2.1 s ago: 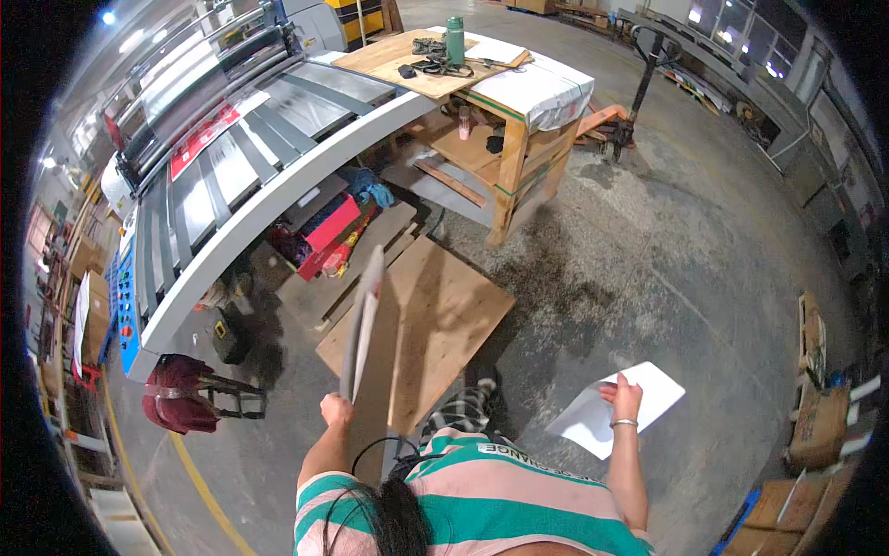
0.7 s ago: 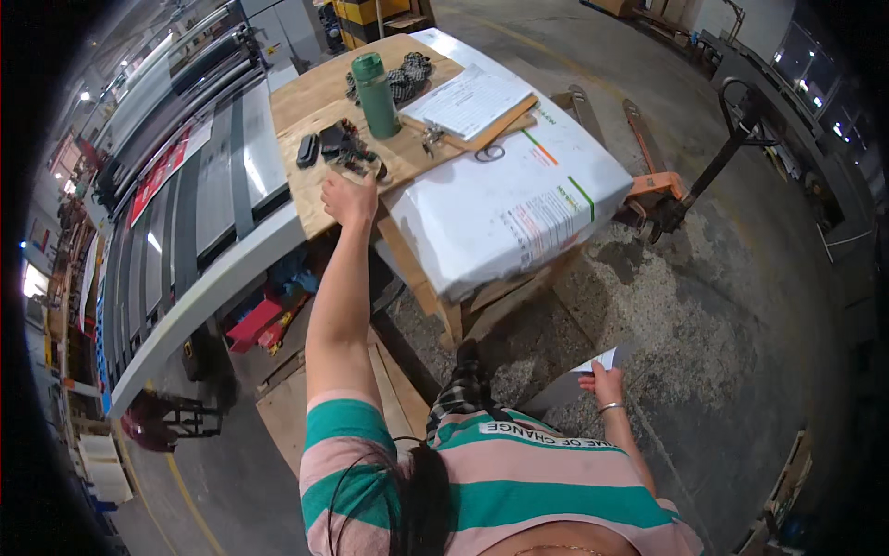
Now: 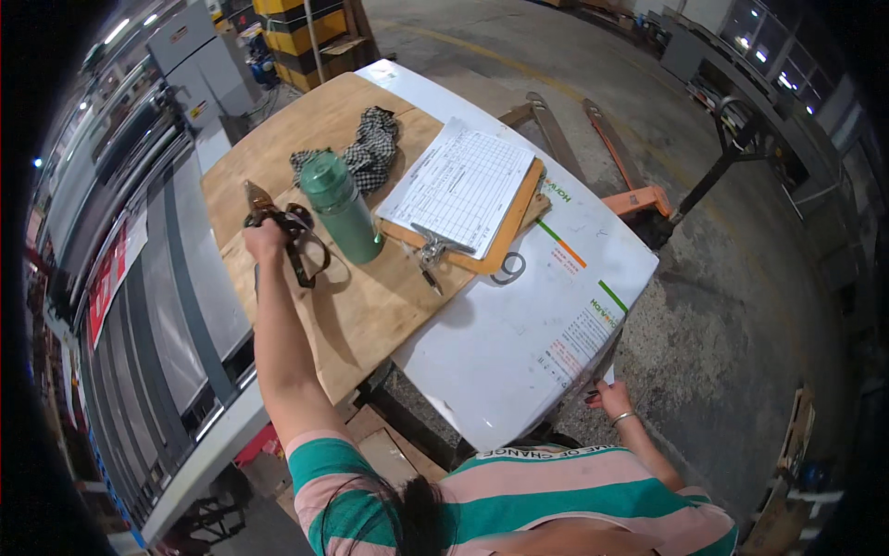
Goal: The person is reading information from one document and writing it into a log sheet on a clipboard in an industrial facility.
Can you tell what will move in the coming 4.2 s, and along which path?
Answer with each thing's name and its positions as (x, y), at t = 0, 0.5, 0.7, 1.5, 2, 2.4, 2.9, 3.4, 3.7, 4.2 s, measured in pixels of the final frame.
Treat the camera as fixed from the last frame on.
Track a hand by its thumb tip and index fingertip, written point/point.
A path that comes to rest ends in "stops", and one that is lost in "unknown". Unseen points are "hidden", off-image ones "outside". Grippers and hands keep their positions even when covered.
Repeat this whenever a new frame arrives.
printed white production order sheet: (607, 375) (625, 367) (671, 307) (557, 313) (578, 331) (481, 389) (473, 387) stops
phone with dark patterned lanyard: (272, 220) (271, 194) (323, 233) stops
left hand: (267, 220)/(259, 227) (247, 187)/(247, 192) (211, 223)/(202, 227) (457, 368)/(442, 354) (555, 384)/(471, 358) (459, 441)/(448, 434) (451, 439)/(446, 432) stops
right hand: (598, 380)/(594, 388) (616, 373)/(612, 381) (674, 327)/(669, 340) (659, 281)/(645, 287) (632, 270)/(622, 280) (554, 279)/(549, 291) (553, 271)/(547, 286) (739, 159)/(727, 174) (724, 177)/(730, 177) (734, 181)/(731, 182)

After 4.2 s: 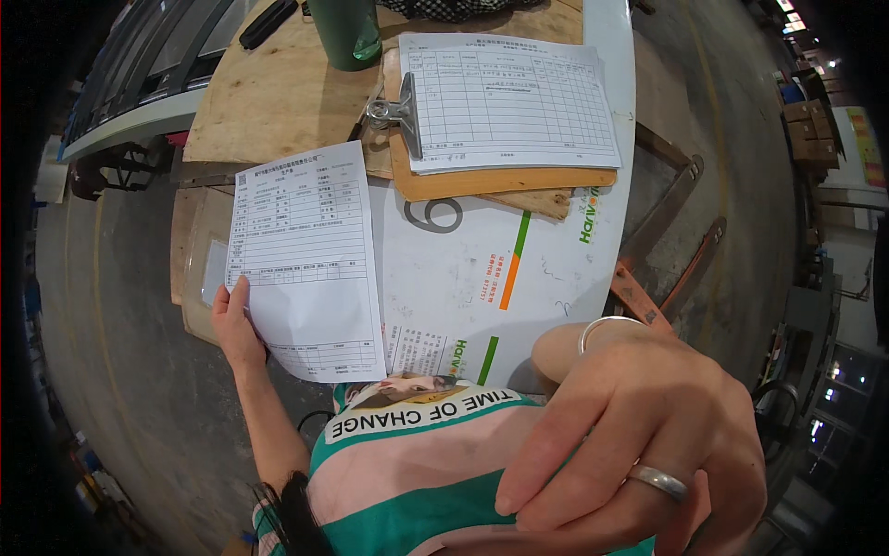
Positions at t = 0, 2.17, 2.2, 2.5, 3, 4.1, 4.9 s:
right hand: outside outside outside outside outside (556, 526)/(519, 542) (368, 305)/(359, 296)

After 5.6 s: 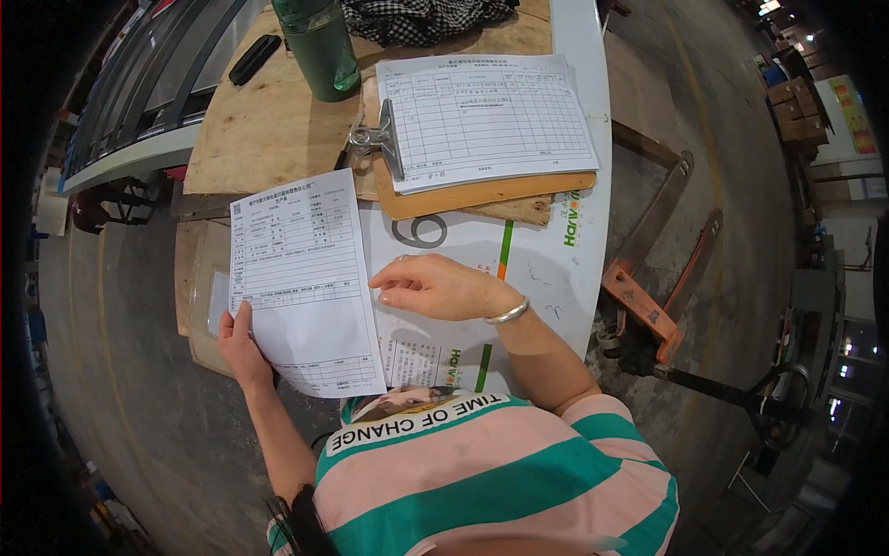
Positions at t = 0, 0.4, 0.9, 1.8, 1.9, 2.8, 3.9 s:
printed white production order sheet: (303, 284) (302, 287) (301, 286) (302, 291) (302, 288) (269, 275) (207, 357)
clear pen with black grip: (344, 152) (344, 152) (344, 152) (344, 152) (344, 152) (334, 145) (298, 246)
left hand: (242, 302)/(248, 298) (242, 307)/(248, 300) (239, 302)/(243, 300) (241, 303)/(245, 302) (240, 299)/(245, 293) (235, 318)/(230, 301) (202, 340)/(214, 315)
right hand: (388, 300)/(376, 287) (389, 297)/(374, 240) (391, 290)/(369, 233) unknown

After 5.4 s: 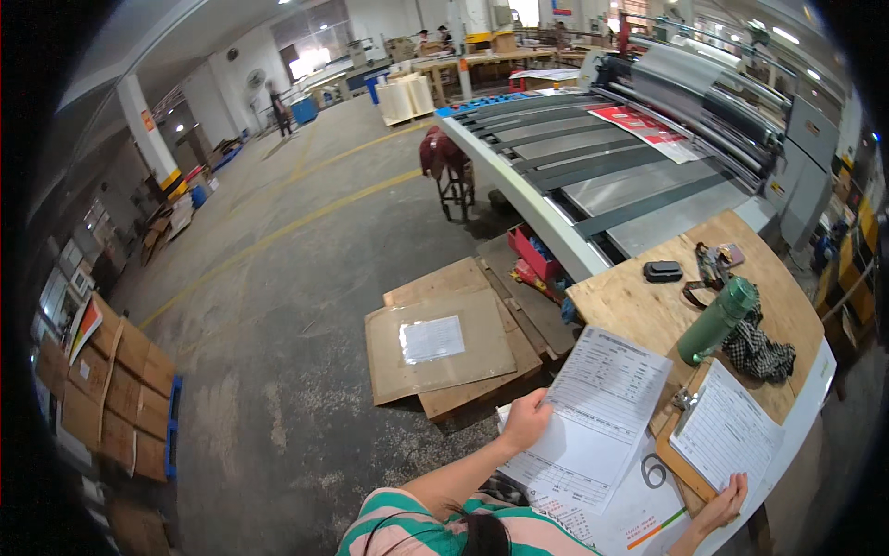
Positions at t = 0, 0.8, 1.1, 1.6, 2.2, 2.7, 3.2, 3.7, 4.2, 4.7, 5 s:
clear pen with black grip: hidden hidden hidden hidden hidden (749, 516) (736, 508) (745, 500) (747, 504) (755, 540) (749, 551)
left hand: (549, 404)/(557, 395) (553, 406)/(559, 394) (552, 406)/(554, 393) (554, 402)/(558, 389) (541, 407)/(547, 404) (542, 404)/(550, 401) (543, 409)/(544, 409) (549, 405)/(556, 395) stops
right hand: (740, 481)/(742, 473) (722, 484)/(730, 476) (723, 485)/(724, 477) (724, 483)/(724, 477) (715, 486)/(720, 475) (757, 494)/(764, 482) (736, 477)/(732, 473) (743, 478)/(738, 472) (747, 483)/(742, 477) (769, 518)/(773, 513) (762, 535)/(759, 530)

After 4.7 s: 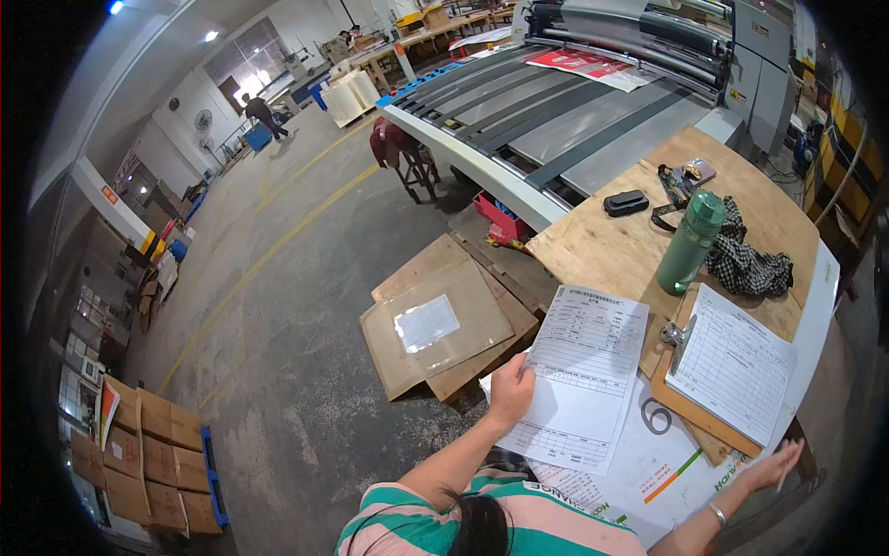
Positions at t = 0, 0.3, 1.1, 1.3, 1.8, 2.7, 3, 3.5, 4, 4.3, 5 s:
clear pen with black grip: (785, 471) (783, 481) (782, 478) (785, 476) (784, 476) (786, 418) (762, 373) (764, 375) (765, 379) (767, 384) (764, 377)
right hand: (797, 445)/(801, 437) (794, 461)/(791, 455) (795, 460)/(791, 451) (796, 456)/(791, 448) (797, 454)/(793, 444) (776, 394)/(772, 393) (744, 358)/(745, 363) (746, 360)/(746, 366) (748, 363)/(748, 369) (752, 364)/(751, 370) (744, 364)/(746, 369)

